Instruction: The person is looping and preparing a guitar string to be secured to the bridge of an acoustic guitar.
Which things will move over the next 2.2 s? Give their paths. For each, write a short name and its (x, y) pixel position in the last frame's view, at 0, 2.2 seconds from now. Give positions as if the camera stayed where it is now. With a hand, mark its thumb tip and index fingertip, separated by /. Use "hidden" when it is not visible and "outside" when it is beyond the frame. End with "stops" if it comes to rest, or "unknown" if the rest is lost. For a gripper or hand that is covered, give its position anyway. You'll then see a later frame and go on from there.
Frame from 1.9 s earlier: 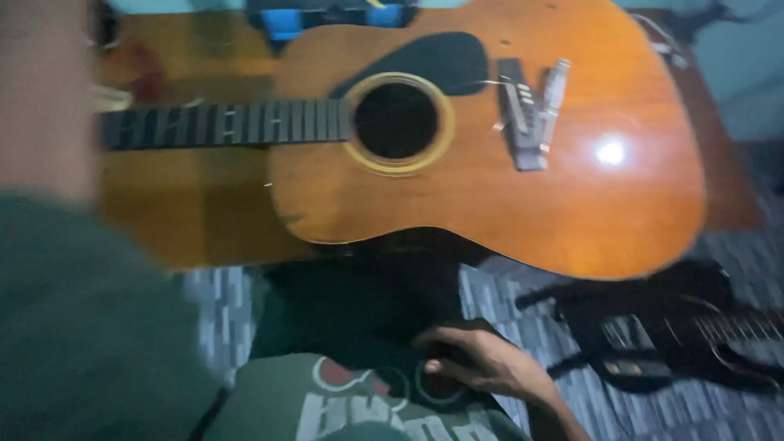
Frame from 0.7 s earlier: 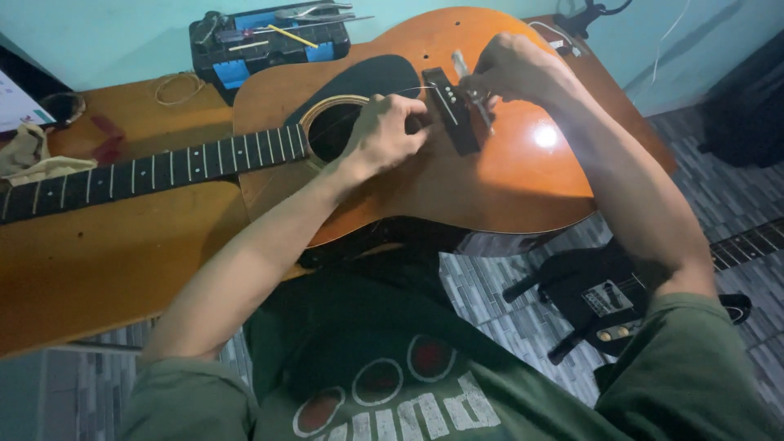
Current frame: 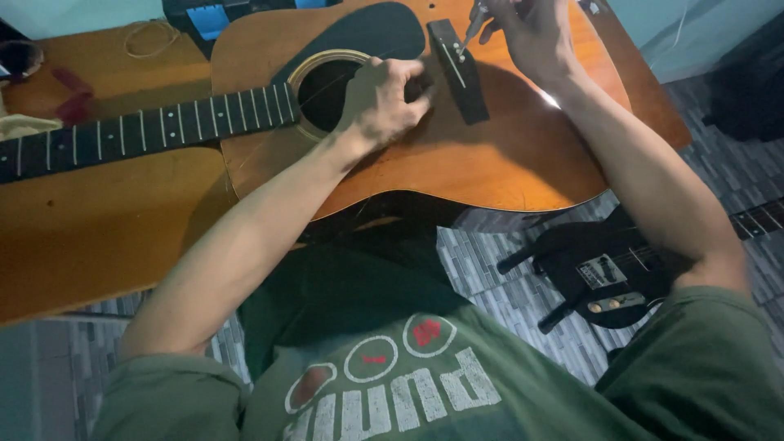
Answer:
clear-handled screwdriver: (478, 17) (469, 38)
right hand: outside/(482, 5) (459, 41)/(476, 40)

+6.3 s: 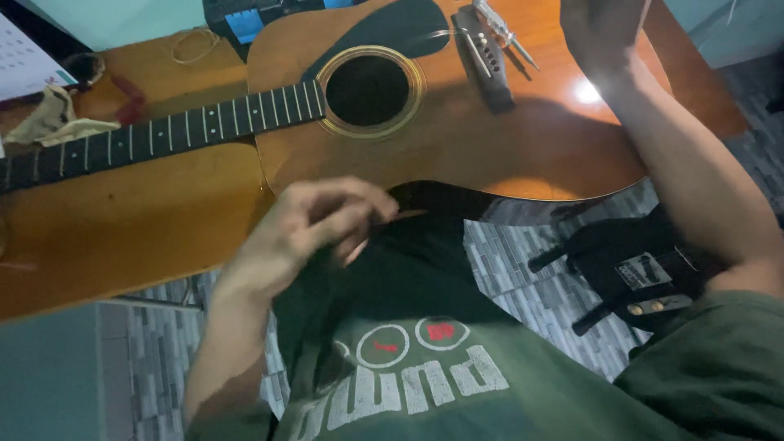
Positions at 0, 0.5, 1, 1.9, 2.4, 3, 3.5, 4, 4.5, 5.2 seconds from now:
thin metal guitar string: (398, 202) (293, 222) (335, 149) (388, 184) (372, 162) (308, 161) (393, 183) (399, 151) (373, 160) (392, 171)
left hand: (367, 217)/(392, 213) (188, 320)/(215, 330) (126, 344)/(148, 364) (348, 203)/(368, 237) (371, 195)/(367, 165) (295, 192)/(278, 158) (364, 192)/(413, 181) (370, 196)/(387, 162) (342, 171)/(367, 128) (339, 177)/(337, 127)

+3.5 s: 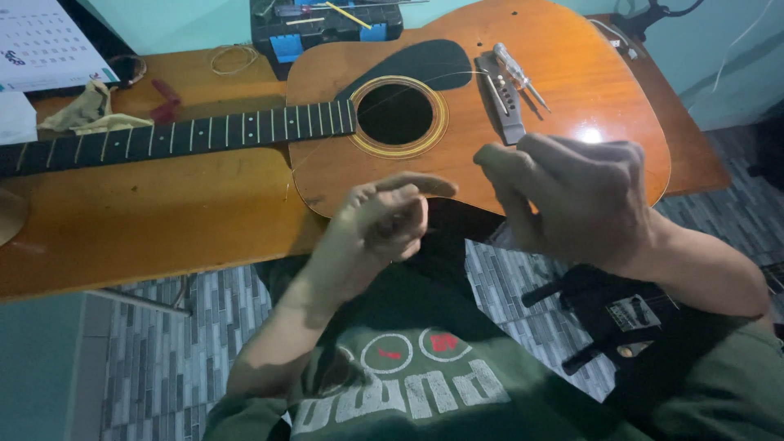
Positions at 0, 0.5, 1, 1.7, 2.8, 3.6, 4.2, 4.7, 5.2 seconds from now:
thin metal guitar string: (435, 186) (438, 162) (411, 169) (431, 178) (423, 214) (436, 235) (447, 249) (450, 226) (403, 184)
left hand: (412, 190)/(452, 187) (409, 198)/(428, 169) (383, 175)/(407, 141) (384, 179)/(390, 134) (384, 184)/(433, 150) (379, 231)/(472, 273) (426, 263)/(476, 191) (439, 245)/(490, 267) (340, 186)/(390, 204)
right hand: (504, 158)/(496, 174) (501, 140)/(491, 146) (480, 154)/(477, 120) (448, 216)/(436, 215) (449, 239)/(447, 232) (491, 189)/(483, 191) (478, 288)/(458, 274) (491, 188)/(484, 187) (531, 100)/(514, 97)

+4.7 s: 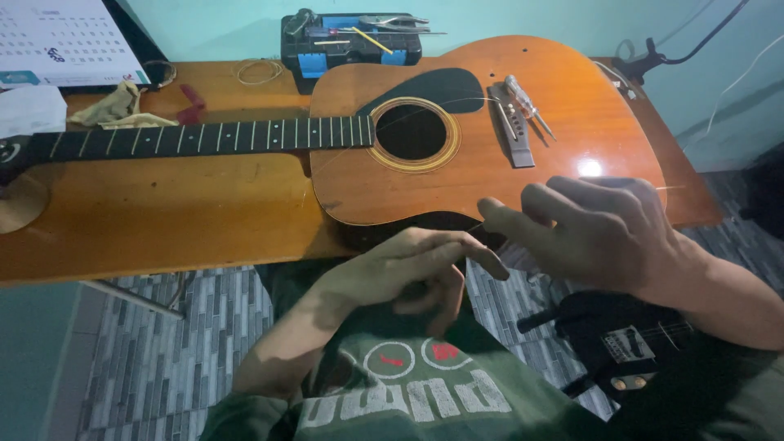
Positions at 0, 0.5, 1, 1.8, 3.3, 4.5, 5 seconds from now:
thin metal guitar string: (466, 235) (426, 193) (458, 219) (465, 223) (455, 227) (402, 178) (469, 219)
left hand: (458, 249)/(502, 275) (373, 188)/(416, 208) (410, 212)/(450, 241) (446, 228)/(485, 235) (486, 260)/(481, 261) (353, 180)/(384, 205) (426, 208)/(454, 236)
right hand: (505, 203)/(498, 202) (545, 126)/(529, 123) (534, 119)/(528, 122) (465, 187)/(441, 195) (472, 199)/(446, 222) (602, 89)/(584, 108) (513, 129)/(520, 127)

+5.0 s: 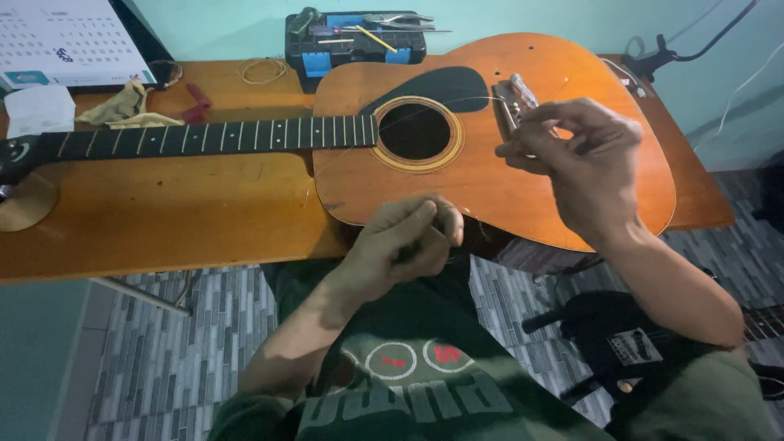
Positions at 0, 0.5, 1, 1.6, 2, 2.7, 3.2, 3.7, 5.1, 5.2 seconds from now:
thin metal guitar string: (473, 222) (465, 202) (477, 223) (401, 156) (440, 184) (473, 215) (474, 213) (385, 110) (488, 202) (489, 199)
left hand: (428, 211)/(457, 240) (429, 202)/(464, 229) (442, 230)/(459, 241) (339, 160)/(374, 173) (386, 186)/(413, 213) (434, 220)/(453, 246) (487, 235)/(471, 239) (323, 104)/(338, 122) (480, 215)/(469, 216) (483, 209)/(474, 207)
right hand: (518, 130)/(525, 128) (486, 161)/(485, 157) (488, 179)/(457, 179) (531, 156)/(529, 150) (523, 135)/(524, 134) (471, 187)/(462, 183) (487, 170)/(456, 165) (535, 150)/(538, 143) (487, 164)/(476, 170) (482, 169)/(468, 173)

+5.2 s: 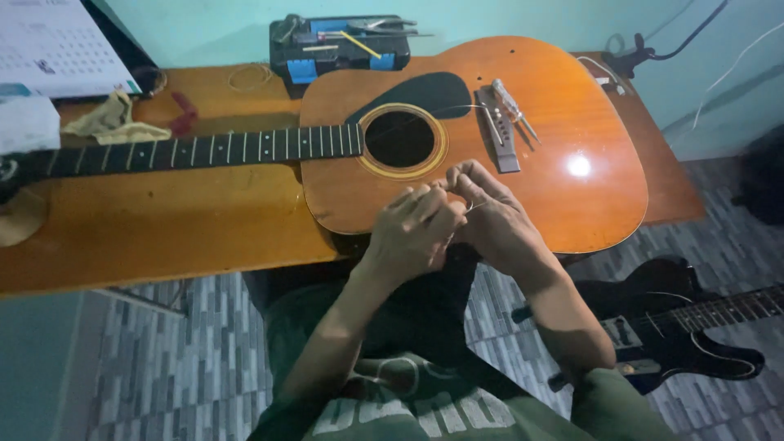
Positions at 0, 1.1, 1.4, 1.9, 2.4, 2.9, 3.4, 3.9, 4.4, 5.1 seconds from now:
thin metal guitar string: (469, 208) (371, 153) (397, 153) (411, 152) (426, 193) (476, 175) (442, 230) (423, 196) (437, 206) (433, 223)
left hand: (463, 219)/(456, 216) (315, 166)/(335, 178) (344, 168)/(369, 182) (358, 165)/(383, 176) (388, 164)/(413, 189) (429, 196)/(456, 200) (435, 195)/(434, 196) (394, 187)/(413, 190) (417, 181)/(427, 201) (430, 192)/(431, 218)
right hand: (462, 180)/(449, 184) (517, 154)/(515, 149) (503, 156)/(483, 157) (492, 146)/(476, 138) (436, 161)/(421, 170) (486, 151)/(469, 158) (451, 179)/(443, 171) (619, 132)/(603, 130) (489, 156)/(483, 156) (452, 163)/(463, 152)

